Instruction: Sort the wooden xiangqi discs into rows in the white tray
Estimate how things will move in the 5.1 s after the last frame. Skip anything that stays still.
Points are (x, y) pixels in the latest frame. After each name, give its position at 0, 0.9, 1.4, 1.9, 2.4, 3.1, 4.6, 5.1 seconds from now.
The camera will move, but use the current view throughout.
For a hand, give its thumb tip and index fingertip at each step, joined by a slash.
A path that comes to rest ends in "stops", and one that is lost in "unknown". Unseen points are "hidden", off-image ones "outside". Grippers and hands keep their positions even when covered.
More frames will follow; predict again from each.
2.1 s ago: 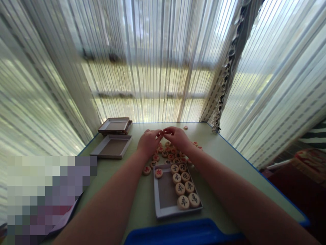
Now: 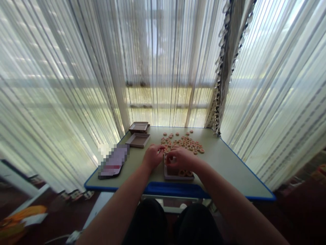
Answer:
wooden disc with red 帥 character: hidden hidden hidden hidden hidden (170, 135) (169, 143) (166, 153)
left hand: (162, 149)/(165, 149) (160, 152)/(164, 151) (159, 150)/(163, 150) (159, 147)/(162, 146) (166, 137)/(166, 135) (170, 135)/(169, 135) (165, 142)/(168, 139) (163, 152)/(166, 152)
right hand: (169, 163)/(167, 162) (168, 164)/(167, 162) (169, 163)/(168, 161) (171, 152)/(172, 151) (175, 139)/(174, 136) (170, 136)/(171, 136) (170, 146)/(172, 145) (167, 156)/(168, 153)

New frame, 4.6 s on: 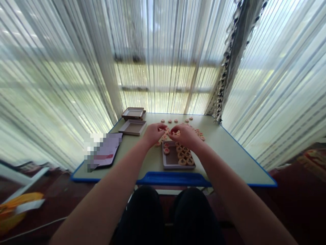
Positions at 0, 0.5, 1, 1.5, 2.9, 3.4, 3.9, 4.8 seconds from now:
wooden disc with red 帥 character: (169, 133) (165, 144) stops
left hand: (164, 132)/(167, 128) (161, 142)/(165, 142) (164, 143)/(166, 143) (163, 143)/(166, 143) (163, 126)/(162, 124) (166, 127)/(166, 127) (162, 129)/(167, 128) (159, 127)/(163, 124)
right hand: (170, 136)/(171, 134) (167, 147)/(167, 143) (168, 148)/(167, 144) (171, 146)/(169, 147) (179, 134)/(177, 132) (181, 131)/(179, 130) (187, 128)/(184, 127) (172, 127)/(170, 126)

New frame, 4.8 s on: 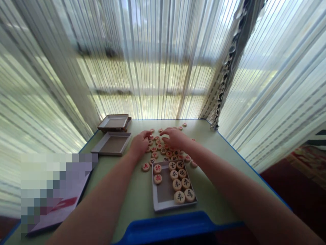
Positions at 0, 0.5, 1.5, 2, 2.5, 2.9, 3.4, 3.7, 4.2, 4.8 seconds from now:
left hand: (147, 139)/(152, 134) (150, 138)/(154, 135) (152, 140)/(156, 137) (152, 139)/(155, 137) (161, 130)/(162, 128) (170, 135)/(171, 134) (167, 130)/(165, 130) (173, 140)/(170, 139) (177, 142)/(173, 139) (178, 141)/(175, 139)
right hand: (163, 139)/(161, 136) (160, 134)/(156, 133) (156, 139)/(155, 137) (157, 133)/(158, 134) (181, 132)/(186, 132) (175, 135)/(174, 134) (173, 136)/(172, 134) (177, 134)/(175, 134) (194, 143)/(197, 146) (183, 146)/(184, 143)

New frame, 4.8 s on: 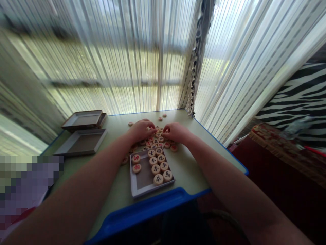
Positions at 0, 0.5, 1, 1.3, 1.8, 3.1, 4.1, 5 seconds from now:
left hand: (157, 130)/(154, 129) (154, 126)/(152, 123) (154, 133)/(150, 130) (154, 131)/(152, 129) (156, 130)/(157, 127) (131, 124)/(133, 120) (136, 124)/(134, 124) (135, 126)/(136, 124)
right hand: (162, 134)/(163, 132) (164, 133)/(165, 132) (162, 133)/(161, 131) (172, 132)/(173, 129) (178, 131)/(178, 127) (155, 126)/(152, 124) (143, 126)/(141, 125) (138, 126)/(138, 125)

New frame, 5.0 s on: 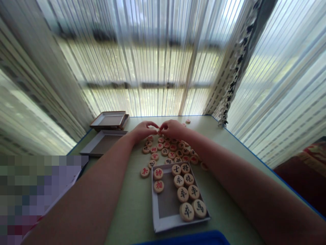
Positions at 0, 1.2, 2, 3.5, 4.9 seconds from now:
wooden disc with red 炮 character: (158, 129) (155, 123) (151, 120) (156, 140) (158, 182)
left hand: (158, 131)/(159, 128) (159, 123)/(157, 123) (156, 122)/(154, 118) (161, 155)/(155, 146) (152, 187)/(157, 186)
right hand: (161, 132)/(161, 131) (170, 126)/(166, 124) (175, 123)/(174, 121) (188, 143)/(184, 132) (163, 198)/(163, 187)

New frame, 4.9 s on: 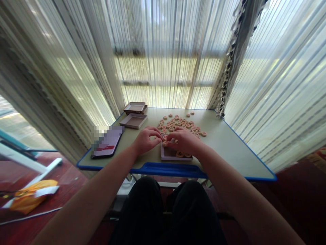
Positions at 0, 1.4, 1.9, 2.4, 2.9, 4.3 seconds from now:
round wooden xiangqi disc: hidden hidden hidden (180, 121) (180, 119) (174, 132)
left hand: (161, 139)/(164, 140) (163, 135)/(165, 135) (174, 120)/(176, 120) (181, 120)/(181, 120) (181, 120)/(178, 119) (173, 134)/(174, 130)
right hand: (166, 145)/(167, 142) (175, 130)/(172, 129) (184, 115)/(182, 114) (181, 121)/(181, 121) (183, 120)/(181, 120) (175, 135)/(175, 132)

